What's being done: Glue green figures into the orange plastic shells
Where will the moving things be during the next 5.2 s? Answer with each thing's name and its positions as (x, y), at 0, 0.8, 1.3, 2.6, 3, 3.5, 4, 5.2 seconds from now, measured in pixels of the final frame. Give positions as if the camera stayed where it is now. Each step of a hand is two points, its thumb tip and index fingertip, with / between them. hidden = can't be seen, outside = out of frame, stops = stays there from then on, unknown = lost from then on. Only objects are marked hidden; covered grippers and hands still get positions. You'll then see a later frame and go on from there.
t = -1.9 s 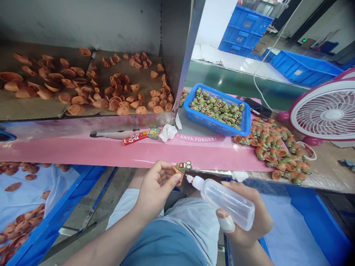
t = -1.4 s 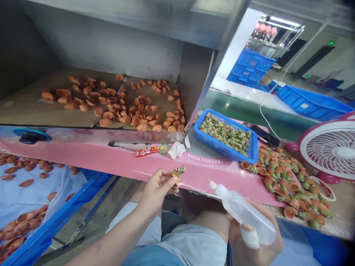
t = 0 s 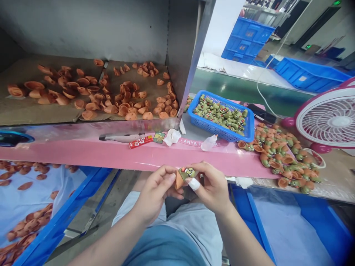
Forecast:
green figure with orange shell: (185, 176) (189, 181) (189, 182) (191, 184) (193, 187) (191, 185) (192, 185) (196, 193)
left hand: (177, 174)/(181, 176) (183, 178)/(189, 176) (183, 180)/(190, 178) (186, 185)/(193, 180) (188, 194)/(195, 187) (183, 194)/(189, 182) (185, 194)/(191, 183) (185, 195)/(197, 185)
right hand: (188, 179)/(188, 170) (191, 187)/(192, 176) (191, 188)/(191, 178) (197, 188)/(193, 179) (199, 188)/(192, 176) (194, 202)/(196, 172) (198, 201)/(197, 173) (203, 201)/(208, 189)

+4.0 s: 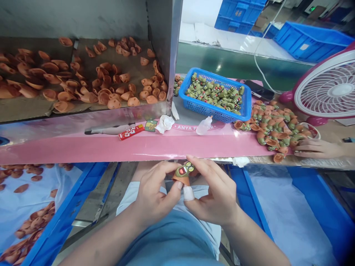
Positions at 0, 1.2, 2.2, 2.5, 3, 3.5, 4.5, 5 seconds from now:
clear plastic glue bottle: (204, 126) (204, 126) (205, 124) (214, 134) (179, 187) (176, 184) stops
green figure with orange shell: (185, 171) (190, 179) hidden hidden hidden hidden hidden hidden
red glue tube: (131, 132) (131, 132) (131, 132) (135, 124) (159, 181) (167, 176) stops
left hand: (178, 181)/(184, 169) (179, 181)/(190, 171) (133, 138)/(135, 127) (131, 131)/(135, 126) (160, 173)/(164, 176) (170, 177)/(169, 178) (169, 175)/(168, 175) (169, 175)/(168, 175)
right hand: (192, 186)/(188, 158) (198, 186)/(201, 173) (203, 132)/(210, 119) (205, 140)/(207, 137) (177, 189)/(178, 187) (174, 189)/(175, 187) stops

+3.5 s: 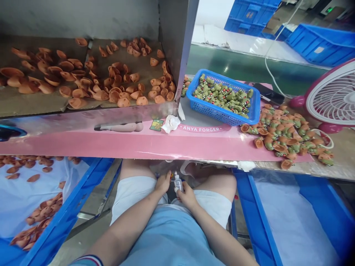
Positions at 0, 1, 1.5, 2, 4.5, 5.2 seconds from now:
clear plastic glue bottle: (178, 184) (177, 185) (177, 185) (177, 185) hidden (237, 179)
red glue tube: (169, 176) (170, 175) (169, 175) (169, 175) (126, 127) (126, 127)
orange plastic shell: hidden hidden hidden hidden (131, 145) (163, 164)
left hand: (172, 177)/(171, 178) (171, 175)/(170, 175) (171, 175)/(170, 175) (171, 176)/(170, 176) (138, 144)/(138, 136) (169, 162)/(167, 164)

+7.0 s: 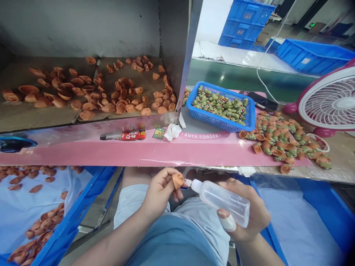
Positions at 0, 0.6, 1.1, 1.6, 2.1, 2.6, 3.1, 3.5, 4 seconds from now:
clear plastic glue bottle: (222, 201) (222, 201) (220, 201) (217, 202) (215, 201) stops
right hand: (218, 209)/(225, 186) (218, 205)/(225, 185) (216, 205)/(221, 187) (214, 205)/(219, 189) (211, 206)/(215, 189) (210, 204)/(214, 187) stops

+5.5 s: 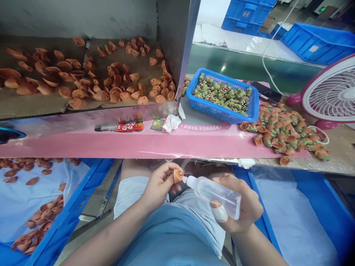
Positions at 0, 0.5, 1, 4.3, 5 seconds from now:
clear plastic glue bottle: (215, 195) (216, 196) (216, 196) (192, 126) (192, 126)
green toy figure: hidden hidden hidden (238, 102) (195, 175)
right hand: (212, 200)/(218, 183) (211, 199)/(217, 183) (213, 201)/(218, 184) (238, 97)/(239, 96) (210, 185)/(202, 178)

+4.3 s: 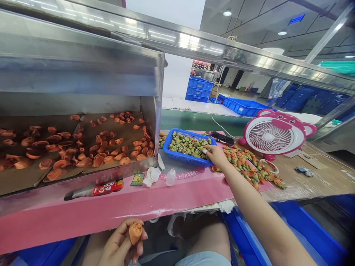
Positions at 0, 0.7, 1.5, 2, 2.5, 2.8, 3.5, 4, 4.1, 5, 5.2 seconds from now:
orange plastic shell: hidden (159, 246) (162, 243) (166, 247) (168, 245) (170, 245) (173, 236) (175, 247) (174, 246) (171, 231) (172, 235)
green toy figure: (205, 151) (171, 235) (170, 238) (171, 242) (176, 240) (177, 244) (181, 235) (180, 244) (180, 243) (184, 232) (184, 236)
right hand: (203, 149)/(204, 147) (183, 243)/(176, 236) (181, 265)/(172, 258) (184, 265)/(177, 260) outside/(182, 262) outside (196, 240)/(182, 234) (197, 263)/(183, 254) (197, 262)/(183, 252) (191, 235)/(181, 227) (190, 240)/(181, 232)

